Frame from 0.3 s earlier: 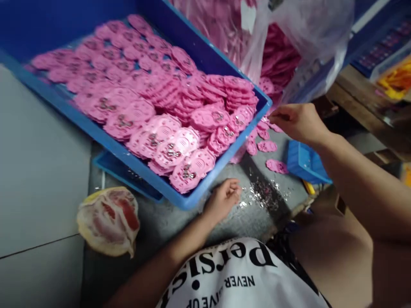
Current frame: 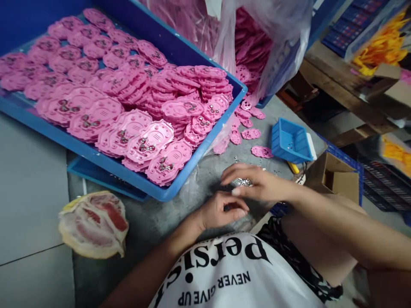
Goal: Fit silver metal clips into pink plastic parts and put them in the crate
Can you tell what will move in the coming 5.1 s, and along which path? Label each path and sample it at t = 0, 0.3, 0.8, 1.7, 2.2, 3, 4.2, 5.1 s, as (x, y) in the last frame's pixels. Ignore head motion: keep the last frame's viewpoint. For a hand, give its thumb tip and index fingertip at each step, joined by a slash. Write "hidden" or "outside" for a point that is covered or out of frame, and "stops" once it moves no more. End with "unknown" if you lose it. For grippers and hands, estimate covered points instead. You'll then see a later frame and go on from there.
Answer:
pink plastic part: (261, 151) (261, 151) (261, 151) (225, 176) (213, 175) (218, 178) (221, 180) (221, 179)
left hand: (246, 212)/(245, 211) (258, 231)/(247, 222) (242, 207)/(248, 198) (235, 187)/(229, 170) (218, 175)/(218, 170) (232, 187)/(225, 180) (237, 193)/(226, 172) (234, 189)/(226, 169)
right hand: (231, 192)/(223, 188) (218, 228)/(221, 220) (246, 171)/(247, 171) (225, 179)/(229, 169) (234, 178)/(233, 175) (231, 185)/(230, 182) (231, 181)/(236, 188) (230, 182)/(235, 183)

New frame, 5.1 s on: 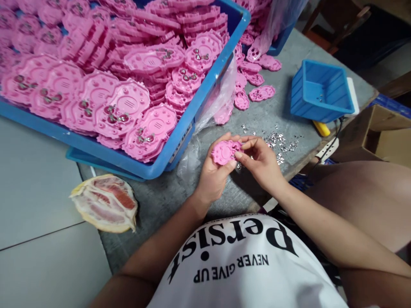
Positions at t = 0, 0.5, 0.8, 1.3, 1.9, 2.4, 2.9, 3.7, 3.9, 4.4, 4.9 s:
pink plastic part: (227, 152) (208, 149) (208, 149) (206, 149) (205, 150) (213, 151) (220, 153) (216, 153) (217, 154) (227, 159) (232, 164)
left hand: (239, 160)/(228, 137) (220, 154)/(204, 133) (218, 152)/(208, 135) (217, 151)/(205, 134) (217, 151)/(205, 134) (226, 153)/(216, 142) (236, 158)/(224, 144) (231, 158)/(223, 147) (231, 159)/(223, 145) (228, 155)/(230, 148) (228, 147)/(235, 158)
right hand: (233, 152)/(241, 154) (244, 157)/(243, 158) (233, 157)/(234, 162) (243, 146)/(242, 150) (230, 156)/(229, 160) (238, 150)/(239, 151) (231, 155)/(238, 153) (230, 157)/(230, 157) (231, 157)/(232, 160) (236, 157)/(239, 162) (236, 163)/(241, 166)

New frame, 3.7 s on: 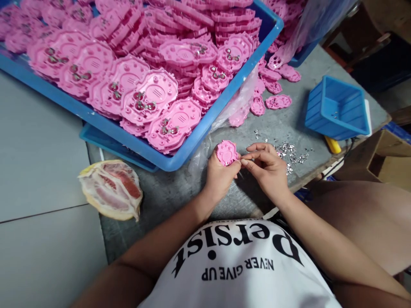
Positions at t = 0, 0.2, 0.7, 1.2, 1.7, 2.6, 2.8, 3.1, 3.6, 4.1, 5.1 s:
pink plastic part: (228, 154) (229, 155) (239, 161) (244, 167) (243, 167) (244, 166) (245, 165) (243, 163) (226, 150) (227, 151) (237, 153)
left hand: (243, 161)/(236, 149) (242, 162)/(235, 147) (242, 158)/(243, 151) (244, 150)/(247, 162) (243, 151)/(247, 161) (249, 166)/(252, 158) (249, 171)/(253, 157) (254, 167)/(248, 156) (237, 151)/(228, 145) (227, 139)/(230, 143) (253, 164)/(242, 153)
right hand: (242, 159)/(242, 160) (243, 160)/(244, 163) (249, 161)/(250, 166) (248, 166)/(251, 171) (246, 168)/(250, 174) (248, 167)/(249, 167) (257, 159)/(258, 156) (264, 152)/(264, 151) (268, 164)/(264, 166) (252, 165)/(249, 165) (253, 164)/(260, 164)

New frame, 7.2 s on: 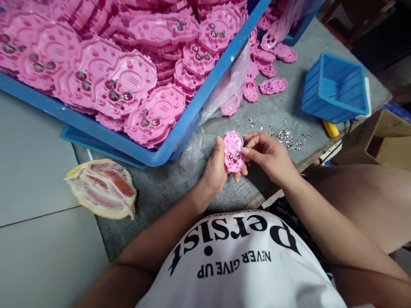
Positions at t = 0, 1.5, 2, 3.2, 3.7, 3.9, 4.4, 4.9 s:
pink plastic part: (234, 151) (215, 138) (218, 140) (229, 144) (235, 140) (235, 141) (235, 141) (228, 141)
left hand: (227, 133)/(242, 143) (229, 143)/(219, 132) (231, 145)/(222, 135) (246, 150)/(234, 143) unknown
right hand: (240, 147)/(248, 151) (257, 159)/(250, 159) (244, 159)/(242, 161) (240, 149)/(247, 155) (242, 145)/(247, 154) (242, 145)/(248, 152) (240, 146)/(249, 146) (257, 149)/(258, 151)

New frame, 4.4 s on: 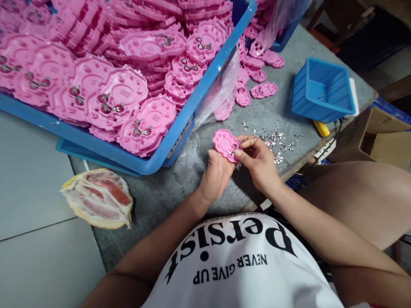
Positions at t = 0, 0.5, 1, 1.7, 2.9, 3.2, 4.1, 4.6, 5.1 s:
pink plastic part: (227, 145) (221, 145) (217, 144) (223, 149) (223, 153) (225, 155) outside outside outside
left hand: (212, 140)/(244, 138) (234, 151)/(227, 138) (228, 150)/(221, 138) (214, 138)/(233, 142) (206, 141)/(228, 138) (204, 142)/(226, 136) (211, 136)/(227, 141) (213, 135)/(225, 140) (218, 136)/(226, 140)
right hand: (233, 150)/(242, 150) (251, 152)/(252, 154) (254, 165)/(249, 165) (245, 162)/(243, 163) (230, 141)/(234, 145) (225, 139)/(237, 140) outside outside (238, 104)/(248, 96)

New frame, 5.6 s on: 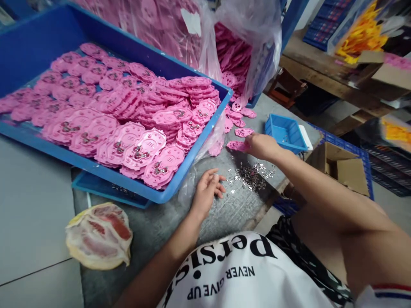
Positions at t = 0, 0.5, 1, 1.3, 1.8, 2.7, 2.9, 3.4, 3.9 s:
pink plastic part: (238, 146) (226, 184) (215, 178) (215, 179) (213, 177) (214, 175) (220, 181) (215, 182) (213, 182)
left hand: (220, 173)/(218, 170) (228, 181)/(227, 178) (217, 176)/(218, 171) (217, 176)/(218, 171) (220, 178)/(215, 174) (223, 181)/(217, 174) (227, 187)/(221, 178) (225, 189)/(220, 179) (224, 187)/(218, 180)
right hand: (244, 151)/(247, 146) (244, 169)/(237, 163) (236, 161)/(236, 162) (235, 161)/(235, 162) (242, 164)/(239, 164) (232, 180)/(236, 182) (232, 184)/(232, 190) (227, 187)/(228, 194) (226, 184)/(224, 191)

